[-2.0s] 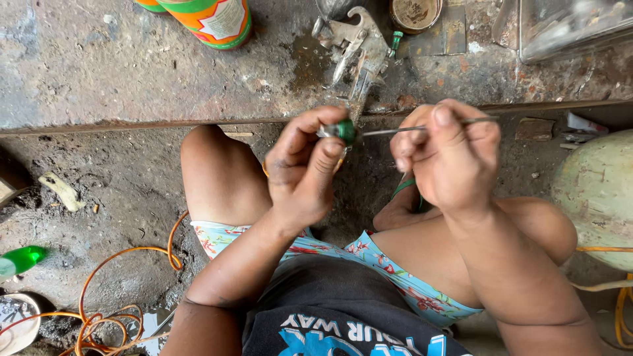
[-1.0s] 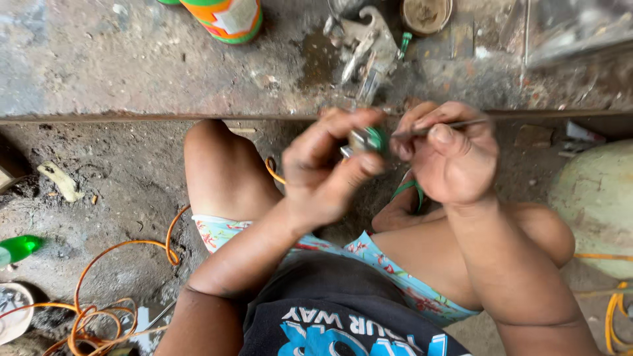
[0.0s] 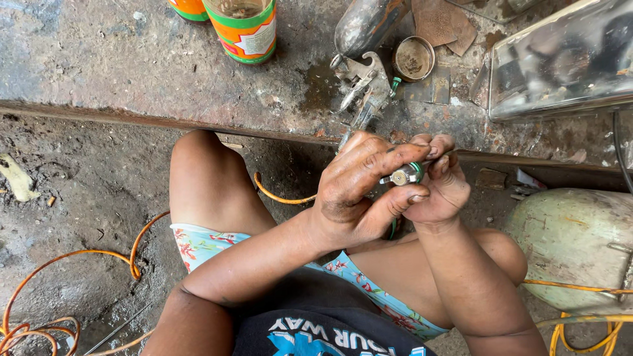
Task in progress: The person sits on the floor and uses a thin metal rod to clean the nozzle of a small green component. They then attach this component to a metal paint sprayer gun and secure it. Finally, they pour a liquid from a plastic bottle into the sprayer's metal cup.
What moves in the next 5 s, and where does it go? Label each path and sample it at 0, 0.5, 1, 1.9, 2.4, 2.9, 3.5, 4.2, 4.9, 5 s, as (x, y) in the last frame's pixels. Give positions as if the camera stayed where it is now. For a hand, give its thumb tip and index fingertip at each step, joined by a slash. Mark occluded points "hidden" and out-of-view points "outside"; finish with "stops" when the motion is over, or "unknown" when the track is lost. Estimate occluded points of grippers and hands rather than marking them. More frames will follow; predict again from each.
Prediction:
green-ringed metal nozzle cap: (405, 175) (431, 182) (423, 167) (415, 172) (417, 172) (413, 164) (410, 164) (336, 147) (297, 123) (322, 127)
thin metal rod: hidden hidden hidden (443, 142) (443, 141) (445, 141) (454, 156) (392, 158) (342, 122) (363, 136)
left hand: (424, 195)/(417, 147) (441, 200)/(445, 157) (431, 186)/(434, 139) (401, 179)/(429, 144) (393, 195)/(423, 143) (414, 219)/(402, 114) (404, 190)/(403, 146) (342, 156)/(342, 136) (305, 127)/(303, 108) (331, 135)/(328, 110)
right hand: (447, 159)/(436, 154) (436, 142)/(424, 143) (439, 145)/(423, 145) (443, 153)/(433, 144) (448, 148)/(439, 140) (452, 148)/(438, 145) (461, 153)/(446, 166) (372, 157)/(379, 162) (393, 134)/(389, 115) (387, 138)/(381, 133)

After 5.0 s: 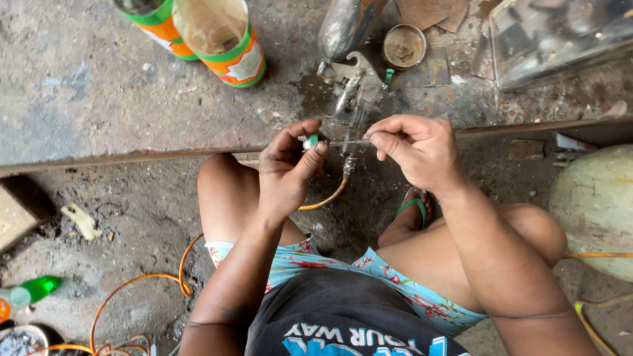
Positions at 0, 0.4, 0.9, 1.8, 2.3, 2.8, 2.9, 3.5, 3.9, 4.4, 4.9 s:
green-ringed metal nozzle cap: (311, 141) (331, 118) (301, 80) (303, 85) (307, 89) (305, 92) (304, 87) (304, 90) (292, 92) (288, 100) (303, 110)
thin metal rod: (351, 142) (374, 139) (390, 109) (383, 113) (375, 120) (376, 120) (374, 115) hidden hidden hidden hidden
metal paint spray gun with cup: (358, 77) (358, 77) (358, 77) (358, 77) (358, 77) (358, 77) (358, 77) (358, 77) (355, 97) (354, 108) (376, 134)
left hand: (320, 147)/(314, 124) (344, 124)/(336, 102) (308, 82)/(307, 72) (313, 83)/(307, 62) (321, 86)/(320, 75) (319, 85)/(316, 75) (318, 84)/(315, 72) (316, 85)/(317, 75) (305, 87)/(306, 78) (271, 94)/(286, 77) (290, 112)/(293, 95)
right hand: (375, 139)/(370, 135) (396, 153)/(398, 146) (398, 118)/(400, 114) (393, 121)/(393, 107) (379, 120)/(375, 115) (382, 124)/(380, 128) (380, 122)/(376, 126) (369, 121)/(379, 115) (355, 121)/(375, 97) (357, 120)/(361, 112) (389, 155)/(401, 144)

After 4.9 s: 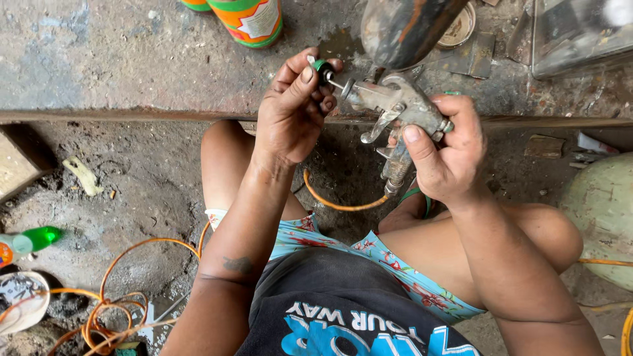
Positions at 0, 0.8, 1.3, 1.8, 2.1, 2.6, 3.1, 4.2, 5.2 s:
green-ringed metal nozzle cap: (321, 70) (332, 70) (352, 79) (365, 71) (356, 74) (408, 36) (429, 37) (455, 117) (458, 144)
metal paint spray gun with cup: (401, 101) (423, 97) (426, 96) (438, 90) (429, 101) (483, 128) (445, 134) (419, 147) (410, 112)
left hand: (307, 71)/(313, 53) (326, 77)/(323, 50) (348, 90)/(345, 59) (344, 89)/(350, 59) (342, 95)/(314, 28) (401, 198)/(405, 139) (387, 155)/(381, 122) (352, 172)/(346, 147) (354, 124)/(367, 103)
right hand: (411, 128)/(426, 117) (423, 126)/(436, 117) (425, 126)/(439, 113) (430, 125)/(440, 105) (416, 128)/(429, 120) (412, 150)/(444, 135) (420, 187)/(432, 135) (488, 127)/(480, 88) (461, 156)/(489, 129)

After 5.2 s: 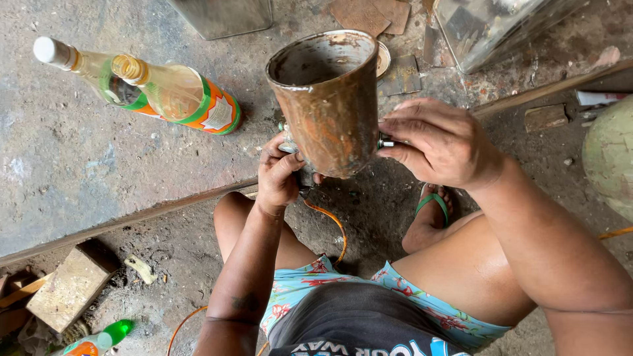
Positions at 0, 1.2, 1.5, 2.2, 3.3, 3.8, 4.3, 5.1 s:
green-ringed metal nozzle cap: (384, 142) hidden hidden hidden hidden hidden hidden (276, 92)
metal paint spray gun with cup: (321, 133) (328, 130) (317, 127) (318, 126) (320, 112) (322, 118) (308, 119) (299, 104)
left hand: (300, 157)/(307, 136) (301, 150)/(303, 132) (299, 153)/(300, 138) (301, 156)/(305, 140) (298, 147)/(300, 133) (300, 152)/(302, 136) (303, 153)/(301, 138) (314, 145)/(293, 121)
right hand: (379, 153)/(385, 124) (382, 110)/(378, 129) (374, 120)/(379, 127) (385, 117)/(381, 151) (385, 124)/(386, 119) (382, 132)/(373, 122) (375, 111)/(380, 112) (364, 116)/(361, 101)

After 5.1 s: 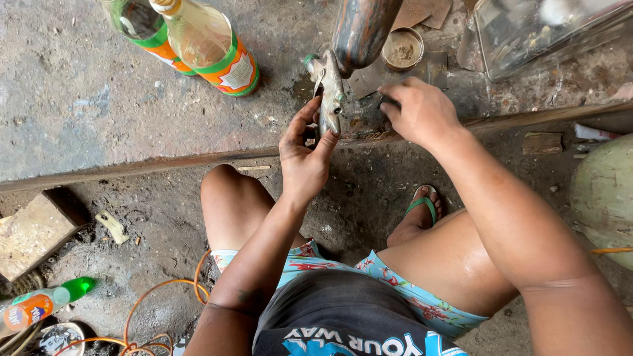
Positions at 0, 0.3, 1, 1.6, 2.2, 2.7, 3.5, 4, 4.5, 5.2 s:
green-ringed metal nozzle cap: (311, 62) (307, 67) (306, 66) (306, 66) (300, 65) (298, 68) (367, 41) (329, 122) (351, 129) (368, 136)
metal paint spray gun with cup: (331, 81) (330, 84) (329, 83) (336, 83) (341, 84) (346, 79) (432, 52) (392, 106) (413, 104) (421, 106)
small dark metal spring: (369, 96) (367, 96) (364, 108) (353, 101) (365, 102) (375, 104) hidden hidden hidden hidden
left hand: (338, 127)/(320, 97) (332, 128)/(318, 99) (334, 123)/(323, 97) (345, 122)/(326, 96) (356, 128)/(329, 103) (365, 133)/(337, 104) (389, 178)/(397, 141) (333, 146)/(318, 106) (341, 176)/(317, 125) (337, 159)/(332, 135)
right hand: (385, 110)/(385, 94) (374, 101)/(377, 94) (362, 114)/(365, 103) (360, 109)/(369, 102) (353, 118)/(366, 109) (382, 102)/(376, 89) (416, 113)/(401, 51) (410, 155)/(364, 117) (432, 153)/(389, 104) (439, 151)/(385, 116)

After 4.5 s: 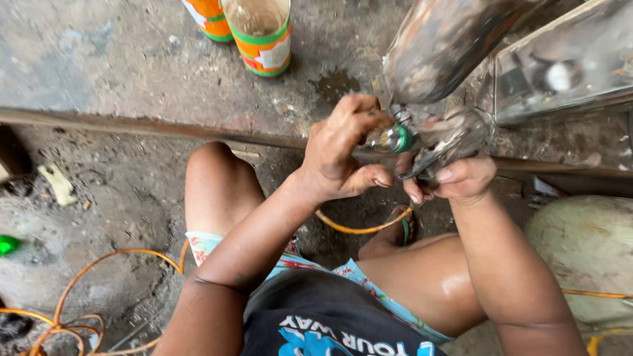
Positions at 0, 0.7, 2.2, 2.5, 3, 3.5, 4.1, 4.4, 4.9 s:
green-ringed metal nozzle cap: (395, 138) (411, 149) (367, 122) (366, 107) (374, 122) (392, 114) (373, 128) (383, 125) (387, 112)
metal paint spray gun with cup: (447, 131) (455, 134) (409, 142) (407, 137) (420, 148) (434, 136) (432, 149) (436, 145) (440, 132)
small dark metal spring: hidden hidden hidden hidden hidden hidden (473, 176) (478, 176) (482, 165)
left hand: (395, 179)/(376, 126) (386, 163)/(403, 138) (370, 84)/(357, 118) (365, 68)/(374, 95) (390, 81)/(360, 121) (402, 93)/(402, 98) (376, 105)/(382, 93) (372, 129)/(380, 111) (378, 118)/(384, 102)
right hand: (453, 178)/(424, 126) (459, 178)/(421, 135) (407, 184)/(385, 148) (404, 178)/(406, 135) (416, 186)/(397, 142) (435, 186)/(410, 131) (429, 190)/(412, 132) (434, 188)/(409, 134) (435, 176)/(410, 130)

